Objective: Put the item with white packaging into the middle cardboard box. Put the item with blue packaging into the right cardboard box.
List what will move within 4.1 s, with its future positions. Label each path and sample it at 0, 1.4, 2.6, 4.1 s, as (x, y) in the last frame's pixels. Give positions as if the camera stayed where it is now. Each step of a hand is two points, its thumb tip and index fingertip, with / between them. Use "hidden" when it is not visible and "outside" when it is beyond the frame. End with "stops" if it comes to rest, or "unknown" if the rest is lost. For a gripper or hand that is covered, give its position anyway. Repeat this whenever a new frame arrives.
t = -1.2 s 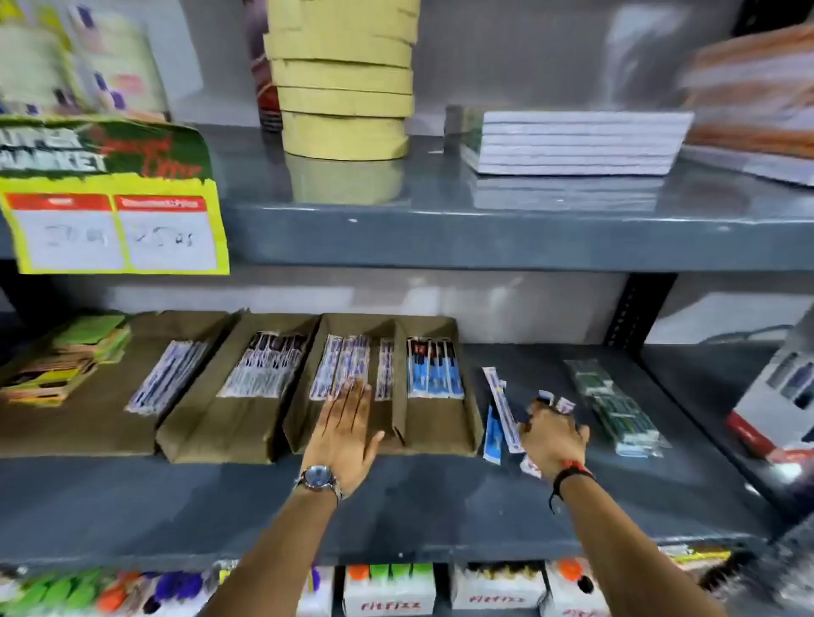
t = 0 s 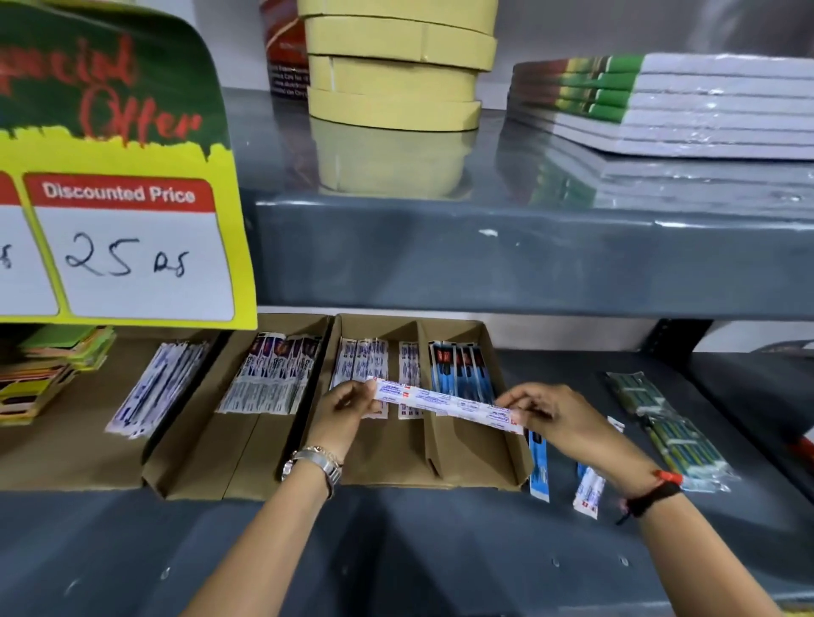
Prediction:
blue Flair refill packet: (538, 461) (538, 461) (480, 401) hidden
white pen refill packet: (595, 473) (595, 473) (595, 473) (600, 401)
left hand: (377, 380)/(380, 393) (406, 457)/(387, 416) (407, 375)/(413, 389) (418, 452)/(400, 411)
right hand: (507, 416)/(491, 412) (554, 470)/(563, 451) (532, 416)/(521, 406) (610, 423)/(612, 419)

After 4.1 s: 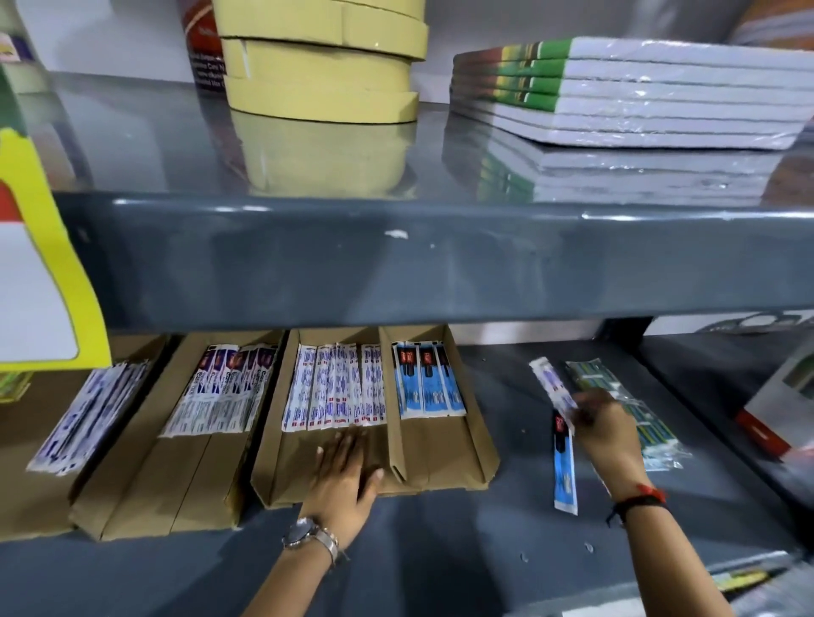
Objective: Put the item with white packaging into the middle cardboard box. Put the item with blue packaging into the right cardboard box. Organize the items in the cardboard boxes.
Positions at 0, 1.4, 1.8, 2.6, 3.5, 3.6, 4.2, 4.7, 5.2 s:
white pen refill packet: (558, 393) (368, 378) (373, 383) hidden hidden hidden hidden hidden hidden
blue Flair refill packet: (563, 462) (563, 462) (563, 462) (545, 404) (484, 410) (478, 408) (434, 378) (434, 374) hidden
left hand: (383, 459)/(363, 419) (347, 460)/(327, 479) (351, 486)/(328, 469) (363, 432)/(341, 405) (389, 383)/(386, 409) (384, 381)/(380, 408) (358, 487)/(337, 433) (389, 411)/(360, 371) (417, 414)/(409, 389)
right hand: (570, 413)/(572, 409) (382, 385)/(374, 376) (403, 401)/(396, 399) (562, 427)/(552, 429) (496, 399)/(479, 388) (508, 392)/(499, 383) (444, 394)/(444, 384) (441, 388)/(432, 379) (438, 411)/(423, 389)

